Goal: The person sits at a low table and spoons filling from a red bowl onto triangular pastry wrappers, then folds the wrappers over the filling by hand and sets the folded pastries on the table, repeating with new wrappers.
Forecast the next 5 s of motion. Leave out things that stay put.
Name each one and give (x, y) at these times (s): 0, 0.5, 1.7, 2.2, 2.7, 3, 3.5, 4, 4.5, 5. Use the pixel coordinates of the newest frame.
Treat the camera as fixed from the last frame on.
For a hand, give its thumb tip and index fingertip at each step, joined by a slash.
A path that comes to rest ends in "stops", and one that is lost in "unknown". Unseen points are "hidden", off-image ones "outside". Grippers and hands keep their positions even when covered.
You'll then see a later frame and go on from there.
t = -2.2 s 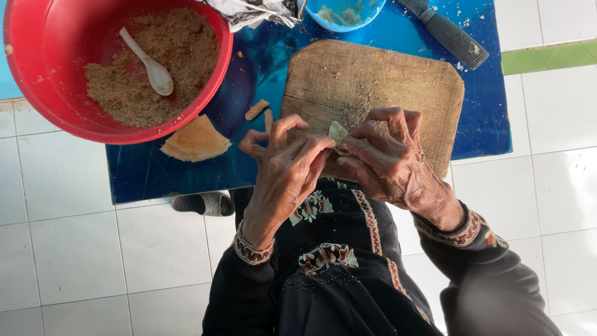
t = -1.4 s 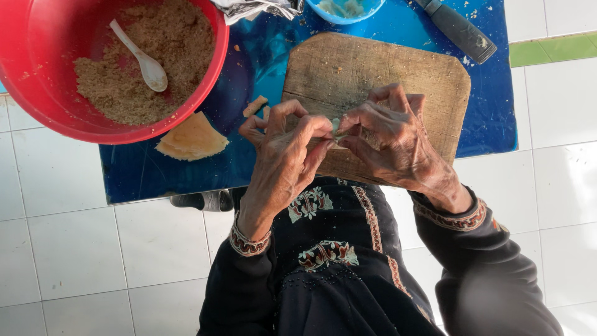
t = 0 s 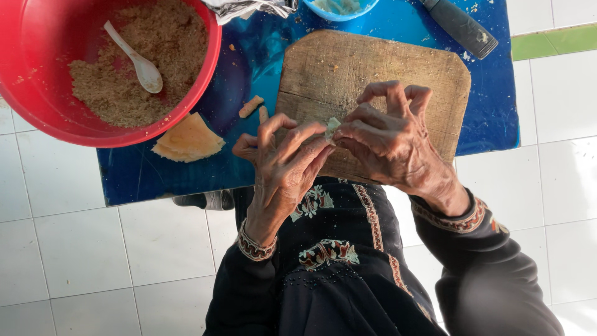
small rolled pastry wrapper: (332, 130) (332, 128) (334, 124) (331, 116) (325, 108) (332, 102) (289, 101) (246, 101) stops
triangular pastry wrapper: (188, 139) (188, 139) (188, 139) (188, 139) (188, 139) (188, 139) (188, 139) (188, 139) (188, 139) (175, 137)
left hand: (329, 151)/(327, 140) (331, 149)/(328, 138) (329, 139)/(328, 132) (320, 137)/(324, 117) (285, 128)/(281, 109) (279, 129)/(263, 104) (200, 143)/(162, 137) (113, 123)/(72, 135) (107, 120)/(80, 119) (79, 151)/(98, 132)
right hand: (337, 148)/(339, 133) (338, 147)/(340, 135) (342, 140)/(344, 124) (345, 139)/(342, 118) (324, 132)/(325, 87) (332, 126)/(331, 85) (280, 108)/(265, 91) (388, 165)/(386, 159) (243, 162)/(226, 152) (190, 140)/(188, 136)

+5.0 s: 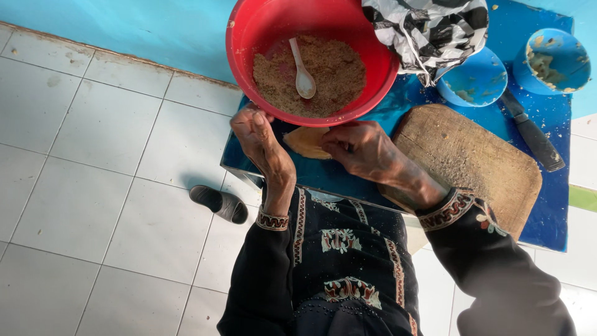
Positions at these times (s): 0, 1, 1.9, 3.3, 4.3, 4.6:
triangular pastry wrapper: (309, 142) (415, 149) (445, 211) (442, 195) (437, 205) (438, 204)
left hand: (257, 121)/(261, 114) (315, 143)/(300, 125) (427, 228)/(432, 206) (422, 218)/(437, 197) (423, 221)/(418, 217) (425, 220)/(420, 215)
right hand: (325, 149)/(323, 146) (437, 158)/(433, 147) (451, 208)/(452, 189) (433, 218)/(444, 200) (443, 219)/(450, 207) (443, 217)/(451, 208)

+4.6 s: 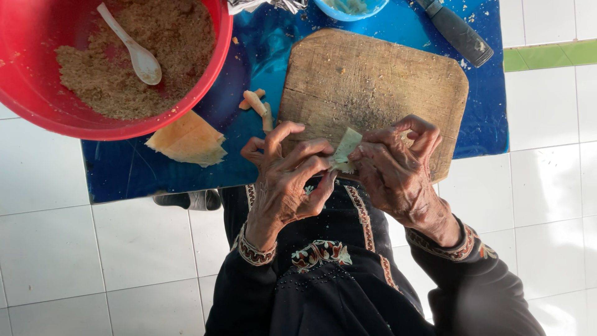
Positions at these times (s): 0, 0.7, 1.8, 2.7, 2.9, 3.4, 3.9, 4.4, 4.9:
white plastic soup spoon: (134, 49) (134, 49) (134, 49) (134, 49) (134, 49) (134, 49) (134, 49) (134, 49) (126, 35)
triangular pastry wrapper: (345, 150) (349, 146) (351, 148) (347, 154) (345, 153) (350, 137) (363, 138) (355, 133) (347, 129)
left hand: (335, 173)/(327, 171) (344, 173)/(336, 162) (339, 166)/(337, 162) (211, 186)/(209, 183) (218, 190)/(216, 188) (353, 173)/(355, 151) (347, 148)/(339, 122) (333, 141)/(323, 121) (335, 149)/(325, 112)
right hand: (355, 162)/(357, 151) (344, 174)/(355, 157) (351, 180)/(347, 162) (358, 170)/(354, 162) (349, 167)/(354, 153) (354, 176)/(357, 145) (343, 102)/(335, 85) (188, 44)/(151, 1) (139, 22)/(105, 18)

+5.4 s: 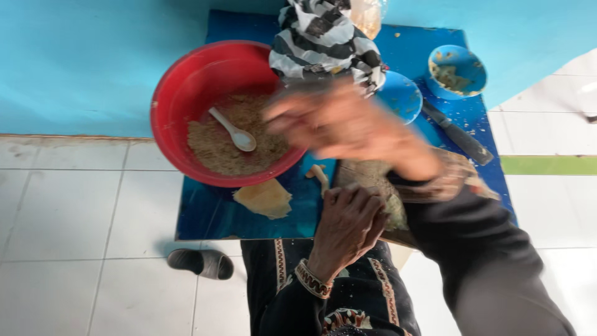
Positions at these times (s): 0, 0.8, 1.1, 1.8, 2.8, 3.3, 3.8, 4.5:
triangular pastry wrapper: (395, 210) (406, 217) (407, 220) (405, 226) (410, 227) (409, 225) (407, 222) hidden
left hand: (385, 215)/(378, 204) (392, 217)/(387, 210) (391, 216)/(389, 208) (396, 240)/(388, 231) (397, 238)/(391, 232) (397, 235)/(388, 230) (397, 232)/(386, 226) (387, 235)/(382, 198)
right hand: (295, 146)/(276, 124) (383, 141)/(390, 130) (405, 150)/(407, 139) (402, 251)/(409, 217) (437, 199)/(427, 196) (402, 141)/(401, 135) (377, 158)/(385, 143) (241, 122)/(234, 120)

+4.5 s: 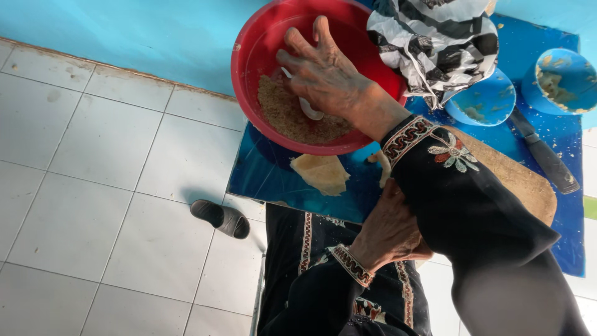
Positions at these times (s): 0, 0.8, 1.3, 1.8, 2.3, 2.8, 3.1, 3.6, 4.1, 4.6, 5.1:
white plastic soup spoon: (304, 101) (311, 98) (339, 94) (489, 207) (479, 232) (488, 232) (493, 222) (448, 171) (404, 120) (493, 230) (504, 205)
left hand: (437, 236)/(442, 198) (435, 232)/(441, 205) (442, 230)/(439, 214) (453, 242)/(450, 225) (445, 244)/(447, 221) (446, 243)/(447, 223) (439, 240)/(446, 223) (442, 234)/(460, 203) (437, 237)/(441, 216) (438, 239)/(444, 222) (436, 240)/(440, 223)
right hand: (311, 86)/(304, 83) (315, 97)/(309, 78) (358, 87)/(359, 88) (503, 204)/(504, 207) (505, 250)/(504, 233) (513, 254)/(515, 240) (516, 250)/(517, 225) (329, 129)/(336, 111) (425, 114)/(424, 112) (511, 243)/(510, 235) (525, 215)/(523, 212)

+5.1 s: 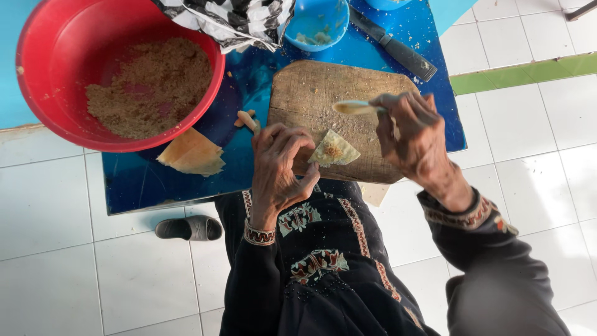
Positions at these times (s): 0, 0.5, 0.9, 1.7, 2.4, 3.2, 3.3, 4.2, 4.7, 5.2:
triangular pastry wrapper: (333, 151) (337, 151) (336, 151) (338, 148) (337, 144) (336, 140) stops
left hand: (314, 166)/(308, 149) (320, 171)/(312, 162) (321, 167)/(310, 159) (328, 157)/(327, 149) (329, 164)/(329, 155) (330, 157)/(330, 149) (330, 156)/(331, 147) (333, 154)/(335, 143) (331, 154)/(334, 136) (329, 147)/(333, 133)
right hand: (384, 109)/(380, 107) (358, 157)/(366, 146) (366, 160)/(364, 147) (350, 165)/(349, 149) (338, 178)/(342, 151) (348, 159)/(341, 141) (345, 157)/(342, 141) (344, 156)/(346, 141) (333, 155)/(344, 136) (342, 139)/(340, 124)

